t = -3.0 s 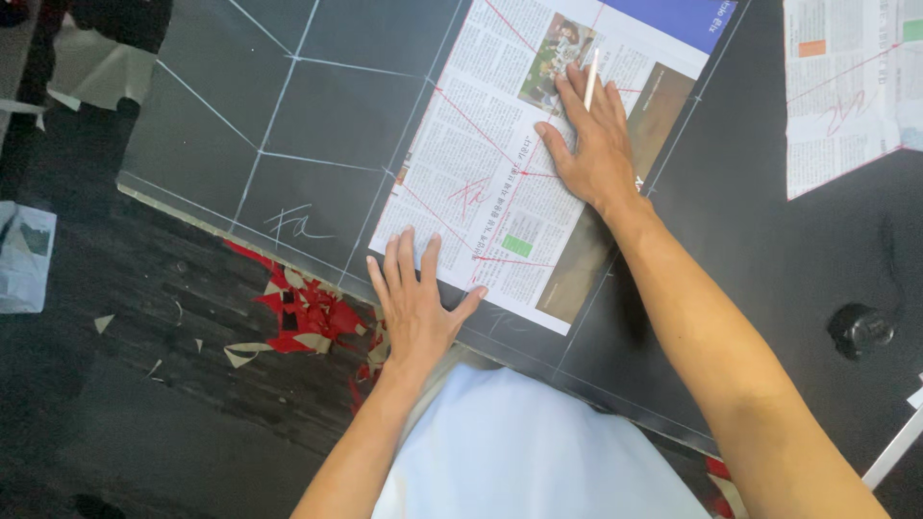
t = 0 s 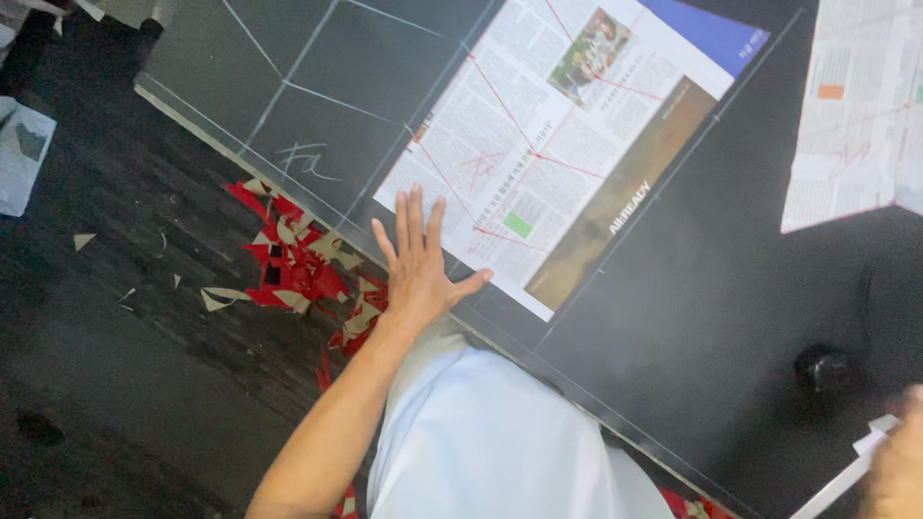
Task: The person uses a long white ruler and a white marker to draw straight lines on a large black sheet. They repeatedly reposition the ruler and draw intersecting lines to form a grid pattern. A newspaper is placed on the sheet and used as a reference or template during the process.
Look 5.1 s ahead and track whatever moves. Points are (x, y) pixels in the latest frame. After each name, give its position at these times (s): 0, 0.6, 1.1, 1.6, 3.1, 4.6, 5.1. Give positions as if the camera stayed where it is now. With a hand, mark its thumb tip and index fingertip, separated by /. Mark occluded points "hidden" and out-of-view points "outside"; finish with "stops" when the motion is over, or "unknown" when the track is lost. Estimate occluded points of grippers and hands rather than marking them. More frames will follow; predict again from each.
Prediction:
white marker pencil: hidden (585, 199) (537, 188) (724, 257) outside (759, 192) hidden
metal padlock: hidden (526, 213) (490, 205) (479, 318) stops
round metal socket weight: hidden hidden hidden hidden outside (664, 167) (626, 259)
left hand: (491, 279)/(433, 200) (491, 274)/(437, 196) (498, 272)/(445, 193) (500, 260)/(453, 194) (567, 166)/(560, 94) (611, 205)/(630, 108) (634, 177)/(616, 103)
right hand: (858, 403)/(885, 403) (523, 234)/(550, 199) (490, 222)/(515, 181) (662, 261)/(687, 238) outside (680, 219)/(719, 183) unknown

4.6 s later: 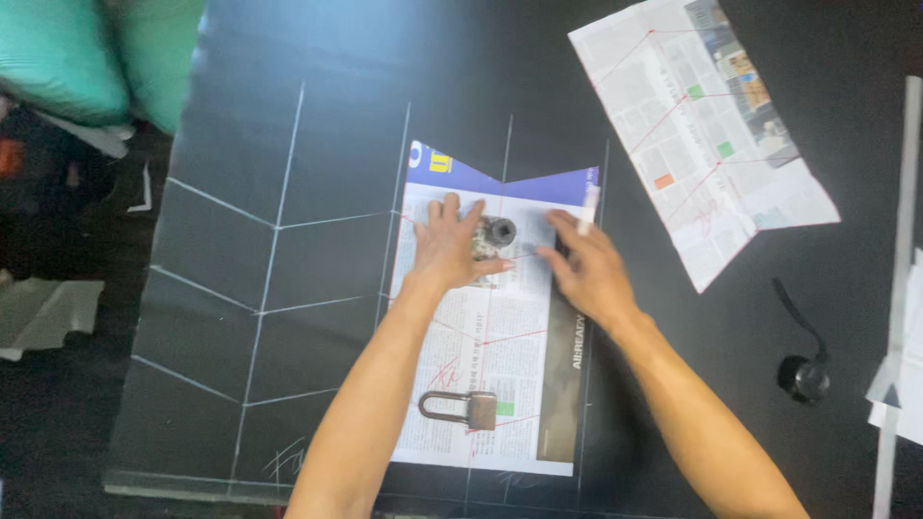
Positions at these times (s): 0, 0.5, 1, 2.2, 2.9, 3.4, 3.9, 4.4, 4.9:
white marker pencil: (587, 213) hidden hidden outside (785, 299) (785, 306) (784, 296) (788, 307) (782, 327)
round metal socket weight: (500, 231) (529, 299) stops
long white ruler: (900, 306) (900, 306) (900, 306) (732, 221) (508, 213) (464, 211) (462, 207) (484, 210) (495, 215)
left hand: (507, 273)/(480, 205) (506, 247)/(469, 207) (438, 196)/(433, 178) (431, 185)/(430, 170) (409, 220)/(358, 137) (398, 233)/(359, 164) (391, 227)/(351, 163) (399, 220)/(362, 148) (409, 222)/(375, 145)

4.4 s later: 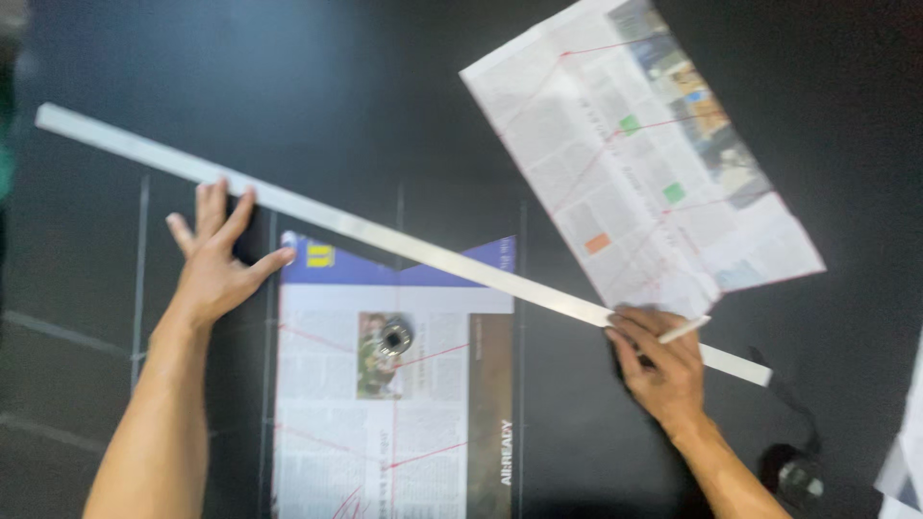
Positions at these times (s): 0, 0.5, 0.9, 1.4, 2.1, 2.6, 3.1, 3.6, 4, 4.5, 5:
white marker pencil: (681, 330) (684, 352) (674, 357) (673, 354) (668, 321) (660, 308) (658, 306) (654, 306) (666, 329) (666, 329) (661, 319)
long white ruler: (401, 244) (403, 252) (406, 255) (402, 249) (383, 243) (380, 239) (395, 240) (394, 241) (425, 252) (421, 251) (400, 245)
left hand: (292, 260)/(252, 191) (300, 262)/(260, 189) (300, 260)/(260, 184) (301, 259)/(260, 186) (284, 262)/(243, 200) (278, 260)/(233, 200) (286, 254)/(239, 197) (286, 252)/(238, 192) (294, 250)/(253, 182) (297, 252)/(255, 184) (296, 256)/(249, 192)
right hand: (612, 333)/(615, 321) (612, 347)/(618, 341) (606, 353)/(614, 342) (606, 349)/(613, 340) (600, 325)/(607, 314) (594, 317)/(601, 304) (595, 316)/(599, 305) (594, 315)/(599, 304) (598, 334)/(600, 323) (598, 334)/(600, 324) (600, 326)/(603, 314)

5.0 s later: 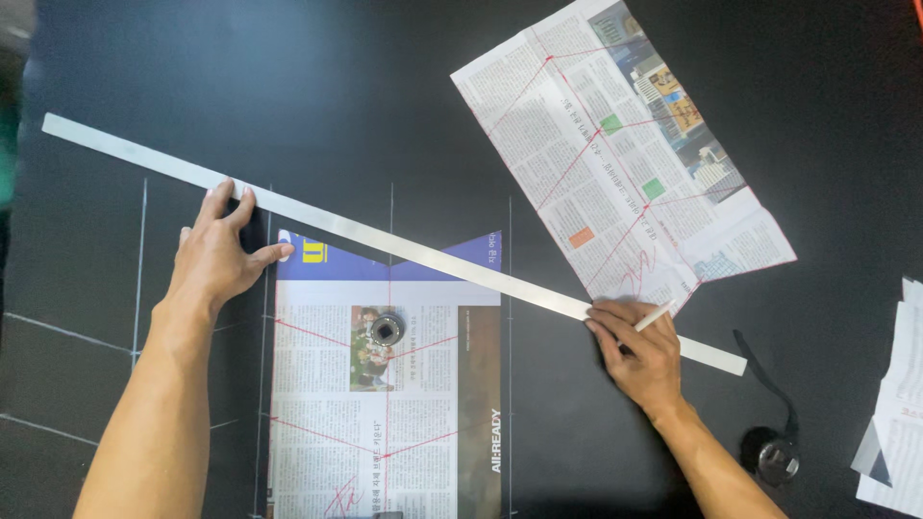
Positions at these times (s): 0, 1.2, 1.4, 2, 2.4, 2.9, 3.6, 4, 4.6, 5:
white marker pencil: (650, 317) (661, 333) (661, 334) (660, 333) (660, 331) (496, 304) (416, 292) (394, 289) (325, 269) (559, 282)
long white ruler: (394, 245) (414, 251) (414, 252) (412, 250) (410, 251) (406, 254) (392, 254) (394, 257) (398, 245) (392, 241)
left hand: (292, 257)/(247, 194) (301, 254)/(262, 185) (301, 255)/(263, 186) (303, 254)/(264, 186) (303, 256)/(264, 189) (297, 218)/(252, 196) (293, 224)/(227, 176) (294, 225)/(227, 174) (287, 214)/(242, 180) (292, 212)/(244, 168)
right hand: (591, 325)/(593, 313) (597, 338)/(598, 330) (597, 338)/(598, 330) (597, 338)/(598, 331) (596, 343)/(603, 320) (500, 298)/(472, 285) (411, 300)/(401, 278) (383, 292)/(373, 274) (305, 268)/(297, 251) (539, 296)/(526, 266)

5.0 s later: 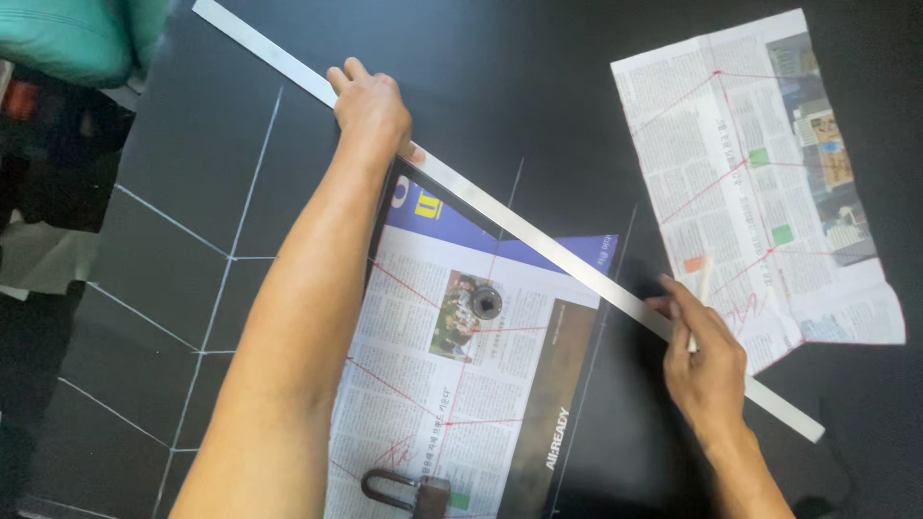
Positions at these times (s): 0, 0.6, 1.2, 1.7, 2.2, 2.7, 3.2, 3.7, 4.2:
white marker pencil: (701, 300) (707, 240) (732, 130) (730, 188) (721, 194) stops
long white ruler: (499, 215) (499, 198) (512, 190) (533, 201) stops
left hand: (414, 161)/(380, 104) (421, 157)/(419, 149) (440, 211)/(432, 180) (448, 210)/(444, 187) stops
right hand: (673, 308)/(666, 275) (673, 287)/(674, 276) (701, 181)/(699, 178) (681, 228)/(695, 203) (641, 245)/(685, 200) stops

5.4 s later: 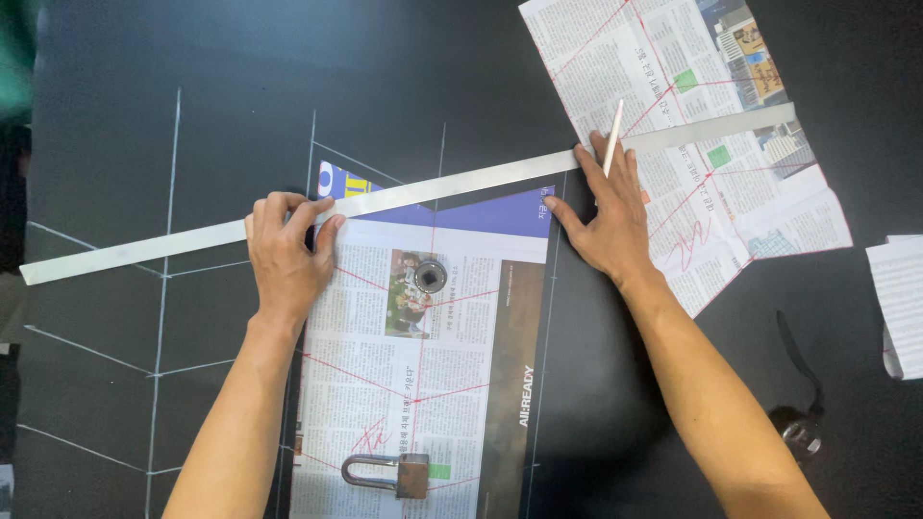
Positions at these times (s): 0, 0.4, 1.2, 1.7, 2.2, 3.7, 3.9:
white marker pencil: (613, 138) (609, 136) (605, 137) (606, 138) (609, 168) (604, 192) (610, 190)
long white ruler: (417, 192) (396, 192) (411, 192) (416, 193) (422, 196) (442, 201) (445, 201)
left hand: (341, 219)/(329, 204) (336, 216)/(323, 200) (373, 203)/(324, 190) (376, 212)/(457, 141) (370, 218)/(472, 179) (385, 194)/(478, 185) (386, 195)/(478, 186)
right hand: (545, 205)/(577, 149) (543, 201)/(576, 144) (539, 203)/(570, 146) (535, 204)/(570, 141) (592, 166)/(596, 126) (597, 195)/(592, 186) (605, 190)/(598, 183)

